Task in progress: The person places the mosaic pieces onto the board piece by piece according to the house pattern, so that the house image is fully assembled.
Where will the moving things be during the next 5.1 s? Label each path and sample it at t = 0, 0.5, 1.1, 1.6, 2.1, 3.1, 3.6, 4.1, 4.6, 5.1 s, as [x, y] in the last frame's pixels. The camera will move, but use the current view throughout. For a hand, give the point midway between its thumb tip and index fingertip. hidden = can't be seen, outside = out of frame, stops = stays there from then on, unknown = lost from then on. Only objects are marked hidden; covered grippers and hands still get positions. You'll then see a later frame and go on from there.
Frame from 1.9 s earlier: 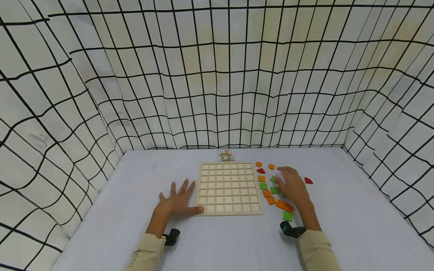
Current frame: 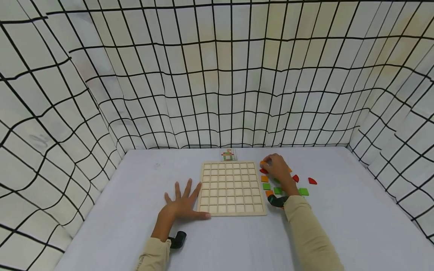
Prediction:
orange round tile: [262, 163] [263, 163] [250, 164] [241, 165] [233, 166] [229, 165] stops
right hand: [254, 163] [253, 163] [240, 164] [230, 165] [223, 165] [218, 164] [220, 164] [220, 165] [223, 163] [234, 159]

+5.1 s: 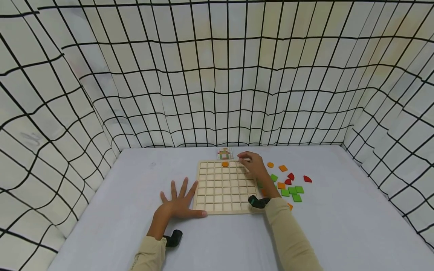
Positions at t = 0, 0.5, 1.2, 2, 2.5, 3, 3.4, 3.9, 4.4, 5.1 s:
orange round tile: [271, 165] [271, 164] [271, 164] [270, 163] [266, 161] [258, 160] [248, 161] [239, 162] [234, 163] [232, 163]
right hand: [230, 157] [251, 156] [260, 164] [261, 163] [256, 161] [248, 160] [239, 162] [230, 163] [224, 162] [224, 162]

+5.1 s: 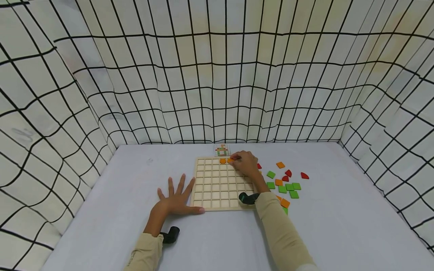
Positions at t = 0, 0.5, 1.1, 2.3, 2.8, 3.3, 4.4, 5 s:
orange square tile: [258, 174] [258, 174] [258, 174] [258, 174] [258, 174] [258, 173] [258, 171] [251, 167]
right hand: [222, 159] [222, 160] [223, 160] [240, 160] [249, 169] [250, 172] [250, 171] [243, 168]

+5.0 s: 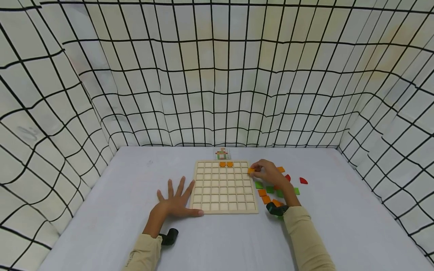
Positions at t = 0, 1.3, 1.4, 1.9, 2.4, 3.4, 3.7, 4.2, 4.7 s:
orange square tile: [251, 171] [226, 170] stops
right hand: [242, 171] [217, 169] [217, 169] [215, 168] [215, 169] [215, 170] [215, 169] [218, 169] [228, 166]

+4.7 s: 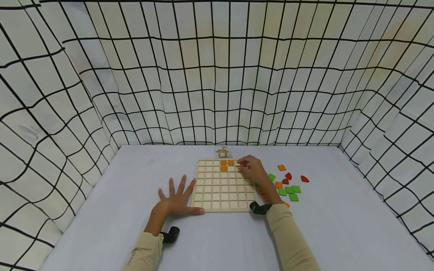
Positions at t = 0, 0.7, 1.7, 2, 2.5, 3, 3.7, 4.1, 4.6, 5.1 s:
red quarter-circle tile: [258, 167] [258, 167] [258, 168] [257, 169] [257, 168] [256, 168] [244, 166] [229, 167] [215, 171] [211, 173]
right hand: [229, 164] [249, 166] [248, 168] [249, 168] [249, 168] [248, 168] [236, 167] [221, 167] [207, 171] [203, 173]

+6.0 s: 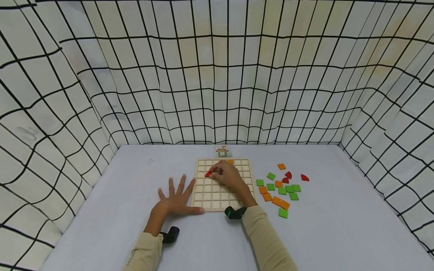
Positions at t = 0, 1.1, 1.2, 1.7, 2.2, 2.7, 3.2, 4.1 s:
right hand: [202, 173] [203, 173] [203, 173] [203, 173] [207, 170] [223, 165] [249, 160] [269, 165]

